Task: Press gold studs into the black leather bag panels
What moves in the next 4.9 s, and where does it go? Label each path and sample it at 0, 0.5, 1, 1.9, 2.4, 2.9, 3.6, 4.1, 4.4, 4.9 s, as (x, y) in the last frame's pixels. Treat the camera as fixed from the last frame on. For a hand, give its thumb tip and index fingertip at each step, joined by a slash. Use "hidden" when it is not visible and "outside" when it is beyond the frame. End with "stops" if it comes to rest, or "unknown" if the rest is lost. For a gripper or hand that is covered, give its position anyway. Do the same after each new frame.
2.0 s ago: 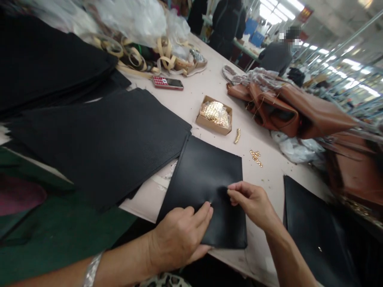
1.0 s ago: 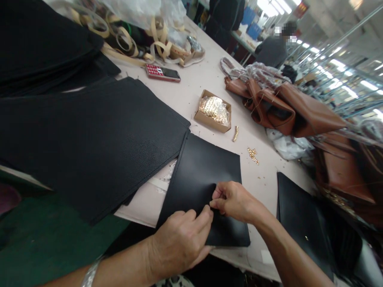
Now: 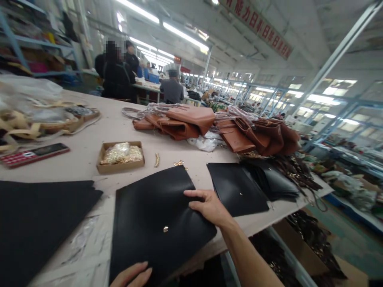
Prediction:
black leather panel: (160, 223) (198, 186) stops
stack of black leather panels: (36, 223) (36, 223) (36, 223) outside outside outside outside outside outside outside
small gold stud: (166, 230) (238, 194) hidden hidden hidden hidden hidden hidden hidden hidden
right hand: (190, 204)/(185, 192) (238, 192)/(239, 186) (108, 244)/(106, 233) (34, 216)/(57, 201) unknown

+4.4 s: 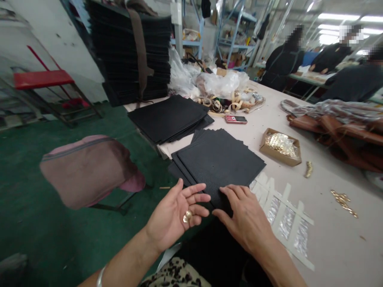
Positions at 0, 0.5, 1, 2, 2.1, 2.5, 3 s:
handful of gold studs: (187, 216) (208, 220) (217, 222) hidden hidden hidden hidden
left hand: (186, 182)/(206, 188) (193, 184)/(220, 186) (207, 192)/(228, 191) (231, 225)/(232, 220) (229, 223)/(230, 218) (213, 207)/(214, 202) (197, 194)/(196, 188)
right hand: (218, 209)/(220, 190) (212, 229)/(205, 217) (224, 230)/(214, 219) (231, 234)/(223, 221) (230, 232)/(223, 221) (229, 221)/(224, 221) (229, 163)/(224, 164)

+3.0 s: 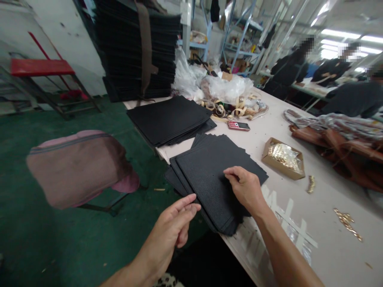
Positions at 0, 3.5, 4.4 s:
black leather panel: (217, 176) (285, 245) (293, 247)
small gold stud: hidden (355, 227) (293, 263)
left hand: (196, 207)/(194, 198) outside/(292, 267) outside/(300, 280)
right hand: (231, 173)/(225, 173) (370, 236)/(364, 234) (299, 261)/(294, 264)

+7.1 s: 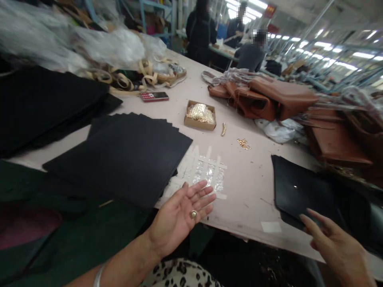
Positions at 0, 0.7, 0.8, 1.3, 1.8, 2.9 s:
handful of gold studs: (194, 214) hidden hidden hidden (105, 197) hidden
left hand: (189, 182)/(207, 183) (174, 188)/(191, 178) (174, 187)/(190, 178) (162, 188)/(181, 176) (91, 175)/(117, 170) unknown
right hand: (302, 216)/(306, 211) (185, 212)/(181, 204) (183, 211)/(179, 204) (174, 204)/(172, 201) (122, 210)/(98, 208) (146, 201)/(147, 204)

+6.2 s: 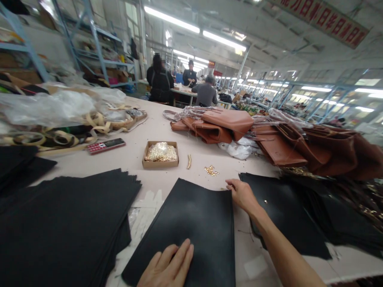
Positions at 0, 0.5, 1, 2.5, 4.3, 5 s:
black leather panel: (189, 235) (191, 243) (195, 242) (187, 243) (283, 210) (283, 210)
small gold stud: hidden (219, 173) (205, 216) (189, 252) (273, 205) (273, 205)
right hand: (231, 187)/(225, 183) (219, 173)/(220, 174) (200, 214)/(201, 217) (191, 247)/(193, 252) (293, 244)/(300, 233) outside

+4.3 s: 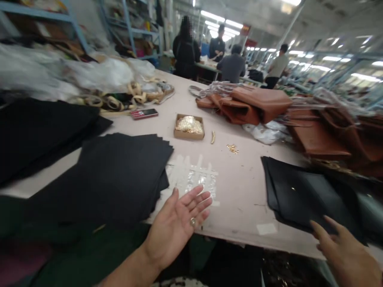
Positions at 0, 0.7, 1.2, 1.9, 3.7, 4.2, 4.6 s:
black leather panel: (109, 179) (109, 179) (109, 179) (136, 204) (204, 187) hidden hidden
left hand: (176, 187)/(202, 187) (117, 210)/(159, 199) (58, 245)/(81, 234) (110, 210)/(127, 205) unknown
right hand: (303, 219)/(312, 214) (157, 237)/(147, 245) (124, 177)/(124, 180) (150, 194)/(150, 195) (238, 178)/(231, 172) (237, 152)/(236, 154) (236, 151)/(236, 152)

